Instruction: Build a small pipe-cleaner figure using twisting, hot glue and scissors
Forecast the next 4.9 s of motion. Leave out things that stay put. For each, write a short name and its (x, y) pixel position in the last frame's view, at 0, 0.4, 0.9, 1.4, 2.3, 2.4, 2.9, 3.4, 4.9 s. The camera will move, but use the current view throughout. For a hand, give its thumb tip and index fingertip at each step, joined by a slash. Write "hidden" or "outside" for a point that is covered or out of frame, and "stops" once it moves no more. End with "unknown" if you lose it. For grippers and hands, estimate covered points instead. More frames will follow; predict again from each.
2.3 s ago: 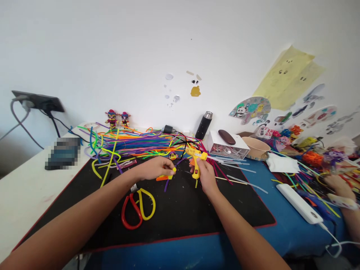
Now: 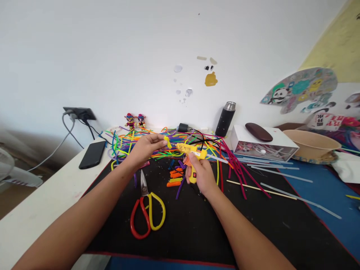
small yellow pipe-cleaner piece: (168, 142) (170, 145) (178, 148) (181, 150) (182, 152) (183, 153) (182, 152) (181, 151) (168, 139)
left hand: (171, 142)/(166, 144) (174, 146)/(168, 146) (180, 150)/(175, 149) (186, 153)/(181, 154) (184, 151)/(181, 156) (184, 152)/(181, 157) (184, 152)/(182, 159) (184, 152)/(179, 158) (173, 141)/(167, 145)
right hand: (191, 151)/(184, 163) (193, 150)/(186, 164) (190, 150)/(190, 165) (183, 156)/(187, 168) (187, 152)/(189, 170) (188, 152)/(190, 170) (187, 153)/(188, 166) (191, 150)/(190, 170) (186, 155)/(184, 169)

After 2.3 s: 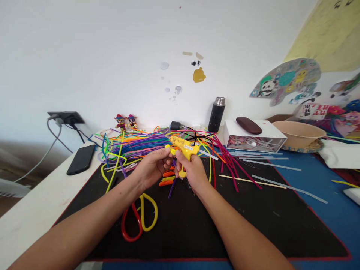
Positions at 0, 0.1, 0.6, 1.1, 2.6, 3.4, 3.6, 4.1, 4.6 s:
small yellow pipe-cleaner piece: (170, 150) (171, 151) (170, 150) (169, 149) (156, 138) (156, 138) (161, 143) (168, 148) (169, 149)
left hand: (172, 149)/(170, 154) (172, 150)/(171, 155) (172, 151)/(171, 158) (171, 150)/(168, 156) (160, 140)/(155, 144) (161, 140)/(157, 144) (164, 144)/(162, 147) (173, 152)/(171, 154) (175, 152)/(172, 156)

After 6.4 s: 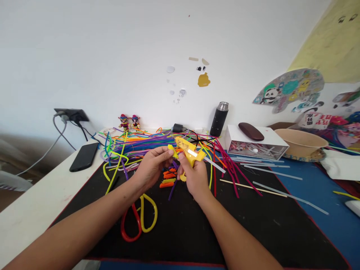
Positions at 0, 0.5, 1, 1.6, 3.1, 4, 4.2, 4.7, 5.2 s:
small yellow pipe-cleaner piece: (172, 150) (164, 143) (166, 143) (166, 144) (165, 142) (165, 141) (164, 141) (162, 139) (161, 138)
left hand: (175, 151)/(170, 157) (167, 144)/(164, 147) (168, 145)/(165, 148) (170, 147)/(166, 149) (168, 145)/(166, 148) (167, 144)/(164, 147) (167, 144)/(164, 145) (166, 142)/(162, 145) (163, 141)/(161, 144)

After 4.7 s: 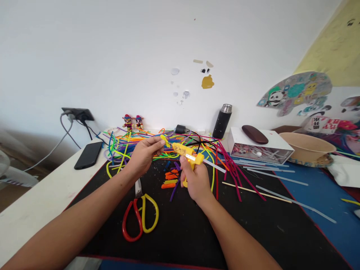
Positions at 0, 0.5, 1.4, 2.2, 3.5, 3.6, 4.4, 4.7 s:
yellow hot glue gun: (188, 154) (187, 155) (187, 156) (187, 157) (151, 187) (147, 189) stops
small yellow pipe-cleaner piece: (165, 140) (164, 139) (162, 138) (126, 98) (107, 100) (110, 102) (153, 127) (156, 130)
left hand: (169, 143)/(165, 145) (166, 141)/(163, 145) (164, 138)/(161, 142) (128, 100)/(128, 105) (107, 98)/(113, 104) (110, 102)/(117, 105) (153, 127)/(155, 130) (157, 132)/(159, 132)
right hand: (181, 155)/(182, 174) (179, 155)/(182, 174) (179, 156)/(182, 176) (179, 158)/(180, 173) (146, 197)/(157, 186) (148, 198)/(157, 189) (176, 164)/(180, 166) (176, 163)/(179, 167)

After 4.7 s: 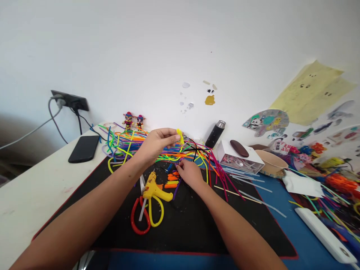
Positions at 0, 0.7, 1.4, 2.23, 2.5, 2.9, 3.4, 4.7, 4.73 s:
small yellow pipe-cleaner piece: (180, 137) (179, 147) (185, 154) (185, 153) (186, 153) (187, 154) (187, 155) (184, 151) (184, 151)
tiny purple pipe-cleaner piece: (177, 165) (186, 153) (187, 154) (186, 154) (188, 153) (189, 154) hidden hidden hidden
left hand: (183, 139)/(180, 138) (184, 149)/(177, 150) (189, 158)/(183, 156) (191, 157)/(185, 157) (191, 158)/(185, 156) (192, 158)/(187, 159) (192, 160)/(187, 156) (188, 154)/(183, 156) (188, 154)/(183, 155)
right hand: (178, 166)/(179, 169) (186, 152)/(185, 156) (188, 153)/(186, 157) (188, 153)/(186, 157) (189, 153)/(188, 157) (191, 153)/(188, 160) (190, 153)/(186, 160) (186, 155)/(180, 160) (185, 155)/(180, 160)

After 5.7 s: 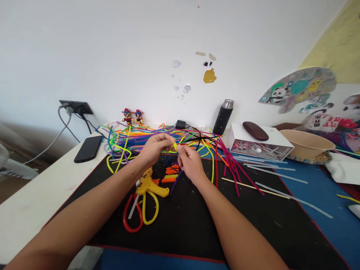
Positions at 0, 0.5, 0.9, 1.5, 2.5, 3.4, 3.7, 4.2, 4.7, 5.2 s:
small yellow pipe-cleaner piece: (175, 146) (177, 145) (177, 144) (177, 140) (183, 140) (178, 142) stops
right hand: (178, 144)/(176, 156) (175, 147)/(175, 151) (176, 146)/(175, 150) (178, 145)/(176, 151) (182, 142)/(181, 149) (179, 145)/(177, 150) (177, 146)/(176, 153) (176, 148)/(174, 153) (178, 147)/(177, 154) (175, 147)/(174, 150)

